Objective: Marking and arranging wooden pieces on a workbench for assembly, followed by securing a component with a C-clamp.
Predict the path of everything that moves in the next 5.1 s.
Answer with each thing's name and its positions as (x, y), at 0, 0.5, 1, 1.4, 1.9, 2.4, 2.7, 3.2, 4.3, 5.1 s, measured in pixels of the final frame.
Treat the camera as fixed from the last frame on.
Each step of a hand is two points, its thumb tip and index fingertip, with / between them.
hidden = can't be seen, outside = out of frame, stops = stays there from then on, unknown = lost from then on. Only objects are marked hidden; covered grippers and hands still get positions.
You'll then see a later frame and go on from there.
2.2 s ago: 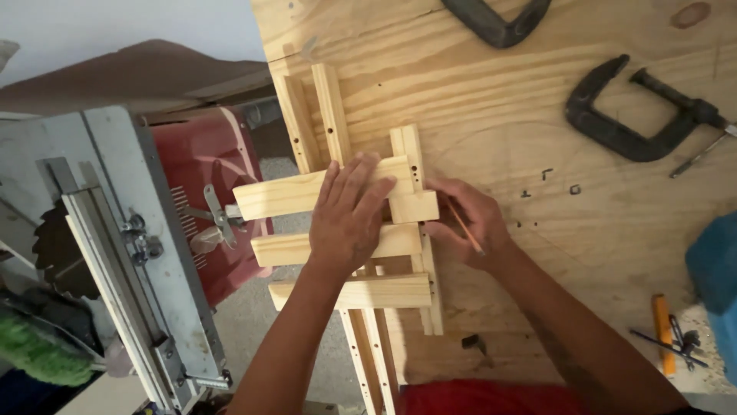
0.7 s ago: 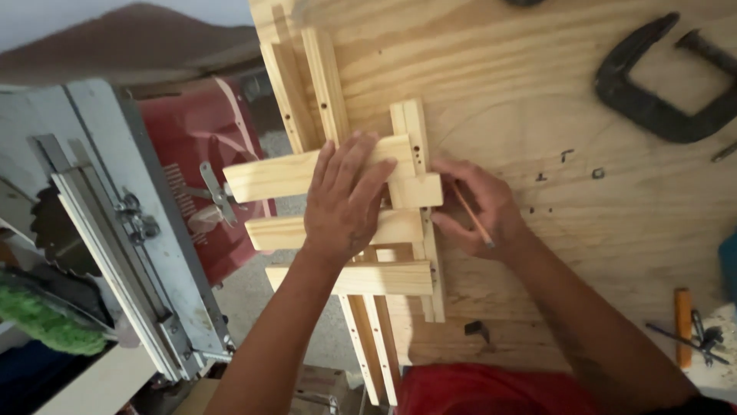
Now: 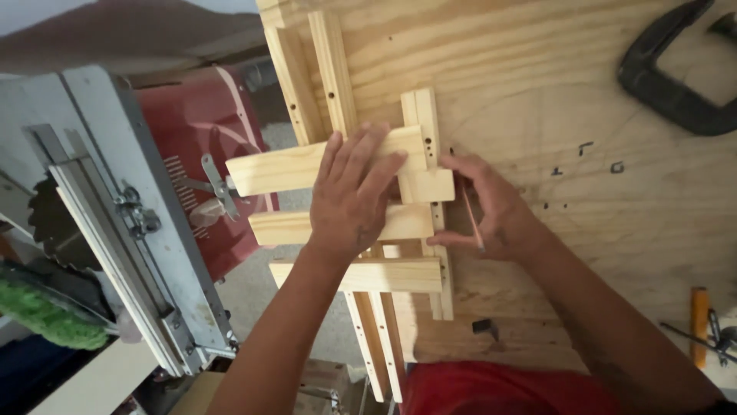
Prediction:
orange pencil: (471, 213) (488, 197) (502, 130) (498, 130) (500, 128) stops
flat pine slat: (325, 164) (325, 164) (325, 162) (326, 160) (328, 161) (329, 160) (328, 160) (330, 159) (331, 156) (330, 150)
right hand: (428, 243)/(444, 157) (447, 227)/(457, 157) (489, 129)/(499, 128) (471, 128)/(488, 130) stops

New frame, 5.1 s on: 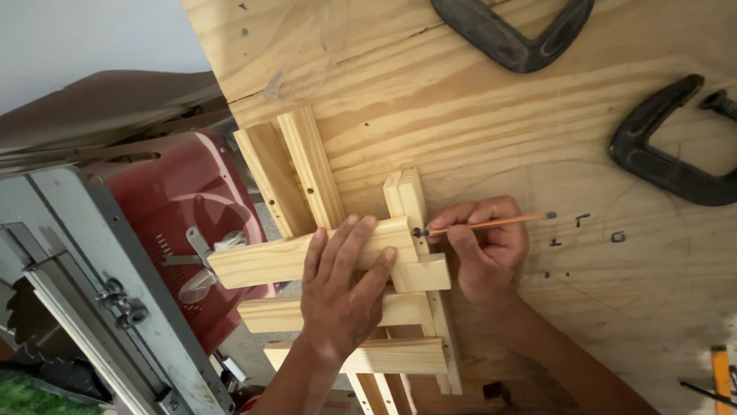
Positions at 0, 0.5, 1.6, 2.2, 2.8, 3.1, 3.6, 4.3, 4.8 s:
orange pencil: (491, 224) (491, 226) (492, 227) (505, 210) (489, 177) (519, 222) (562, 286) stops
flat pine slat: (310, 255) (311, 254) (311, 253) (311, 253) (308, 266) (307, 285) (301, 279) (273, 403) outside
small wooden spacer block: (421, 274) (421, 274) (421, 274) (421, 274) (421, 274) (417, 276) (524, 313) (539, 326) (539, 326)
left hand: (379, 261)/(393, 256) (378, 262)/(394, 254) (377, 260)/(393, 255) (377, 262)/(394, 255) (389, 269)/(389, 250) (380, 284)/(361, 247) (372, 278)/(360, 240) (356, 403)/(369, 369) outside
right hand: (456, 227)/(473, 223) (455, 226)/(474, 225) (455, 225)/(474, 224) (487, 212)/(484, 214) (464, 206)/(461, 202) (428, 281)/(446, 251) (545, 317)/(555, 301) (575, 388)/(606, 361) (580, 412)/(579, 395)

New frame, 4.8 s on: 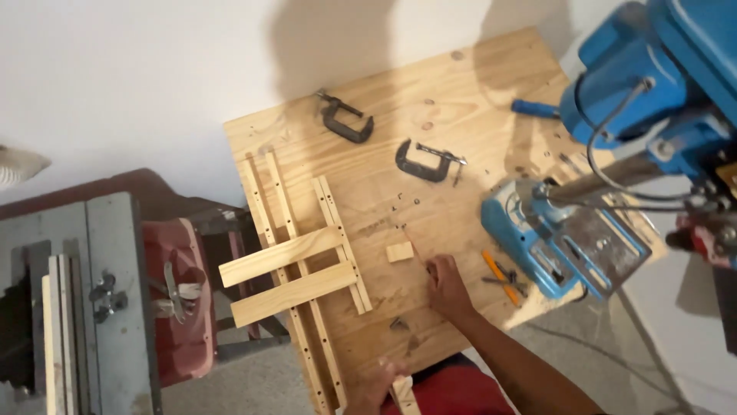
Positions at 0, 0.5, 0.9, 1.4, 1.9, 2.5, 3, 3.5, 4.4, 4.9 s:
flat pine slat: (404, 395) (450, 333) (458, 339) (451, 380) (449, 397) (440, 369) (434, 364) (439, 368) (437, 396) (471, 355)
small dark metal drilling jig: (398, 324) (398, 324) (398, 324) (398, 324) (398, 324) (398, 324) (398, 324) (398, 324) (416, 314) (471, 337)
left hand: (402, 377)/(410, 371) (462, 352)/(442, 318) (465, 358)/(460, 326) (460, 401)/(443, 356) outside/(451, 376) (454, 388)/(438, 347) (452, 387)/(431, 353) (437, 396)/(429, 358) outside/(430, 376) (478, 366)/(459, 330)
right hand: (428, 274)/(426, 270) (442, 270)/(436, 262) (460, 310)/(454, 304) (478, 364)/(478, 368) (498, 387)/(499, 393) (477, 349)/(475, 348) (453, 337)/(450, 333) (505, 348)/(502, 342) (412, 321)/(410, 313) (476, 338)/(477, 331)

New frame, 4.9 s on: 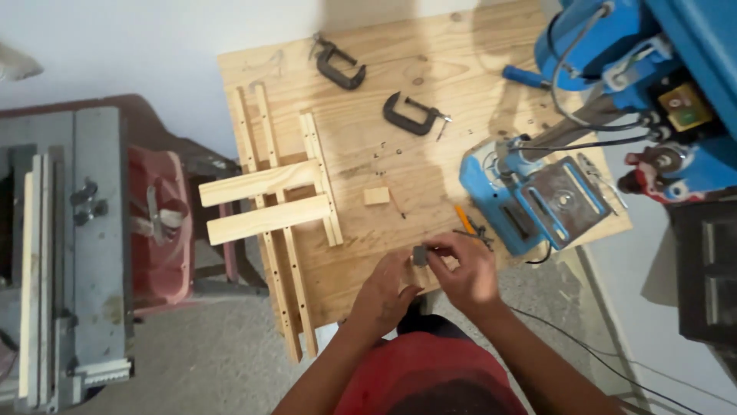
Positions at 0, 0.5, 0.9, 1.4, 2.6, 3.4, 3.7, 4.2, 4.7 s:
flat pine slat: (419, 272) (421, 269) (415, 271) (398, 274) (392, 273) (393, 275) (397, 273) (396, 254) (391, 250)
small dark metal drilling jig: (420, 255) (419, 256) (419, 269) (406, 280) (401, 290) (403, 292) (412, 286) (411, 275) (412, 272)
left hand: (424, 283)/(410, 249) (424, 277)/(421, 241) (414, 282)/(420, 256) (410, 285)/(403, 256) (409, 288)/(403, 261) (411, 288)/(405, 265) (421, 283)/(416, 260) (413, 268)/(402, 245) (415, 263)/(395, 241)
right hand: (422, 249)/(423, 241) (421, 259)/(421, 274) (418, 271)/(427, 260) (410, 284)/(419, 277) (406, 287)/(409, 301) (408, 286)/(412, 301) (419, 283)/(426, 297) (411, 137)/(419, 101) (408, 136)/(426, 123)

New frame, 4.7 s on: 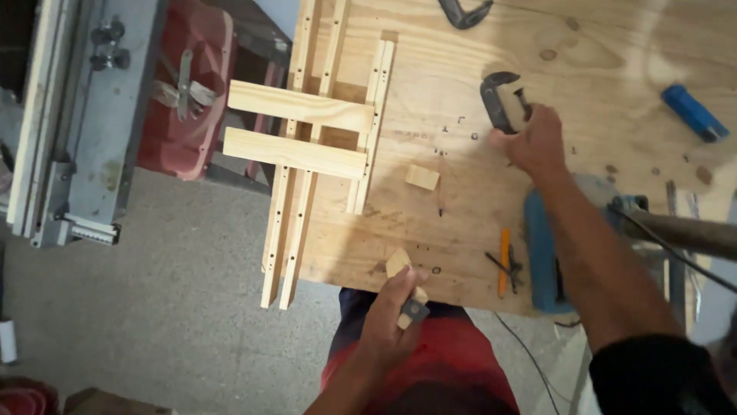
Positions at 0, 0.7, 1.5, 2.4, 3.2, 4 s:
flat pine slat: (403, 279) (405, 279) (412, 286) (411, 307) (413, 295) (417, 283)
small dark metal drilling jig: (415, 310) (428, 298) (435, 309) (425, 329) (419, 317) (423, 306)
black C-clamp: (507, 108) (417, 404) (419, 366) (420, 382) (441, 353) (446, 333)
left hand: (422, 308)/(412, 273) (432, 306)/(421, 273) (423, 296)/(429, 290) (391, 320)/(422, 309) (407, 316)/(418, 295) (420, 319)/(423, 295)
right hand: (495, 131)/(526, 125) outside/(443, 337) (444, 335)/(433, 321) (441, 338)/(426, 321) (440, 328)/(434, 321) (450, 319)/(430, 291)

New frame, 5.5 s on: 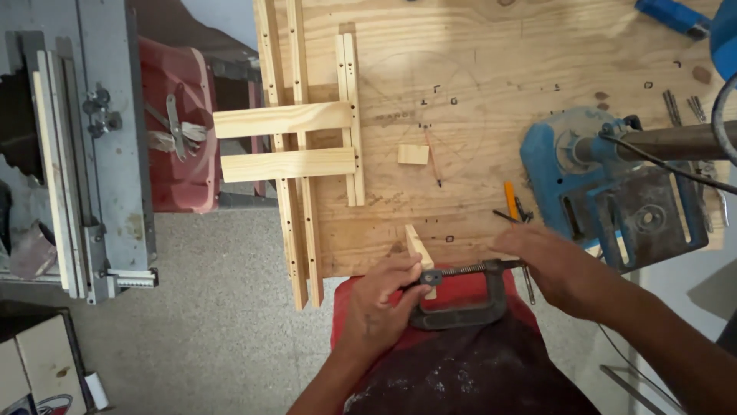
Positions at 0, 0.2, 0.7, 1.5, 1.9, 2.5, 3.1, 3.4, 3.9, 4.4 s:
left hand: (429, 287)/(422, 271) (428, 286)/(420, 272) (432, 289)/(422, 271) (426, 282)/(419, 260) (426, 283)/(421, 260) (425, 281)/(418, 261) (427, 281)/(422, 264) (426, 284)/(422, 269) (418, 267)/(417, 264) (421, 252)/(422, 259)
right hand: (512, 252)/(491, 251) (546, 286)/(491, 263) (511, 270)/(498, 248) (487, 287)/(467, 257) (486, 292)/(477, 256) (504, 276)/(494, 250) (515, 269)/(496, 285) (506, 269)/(506, 297) (507, 260)/(503, 285) (507, 258)/(499, 275)

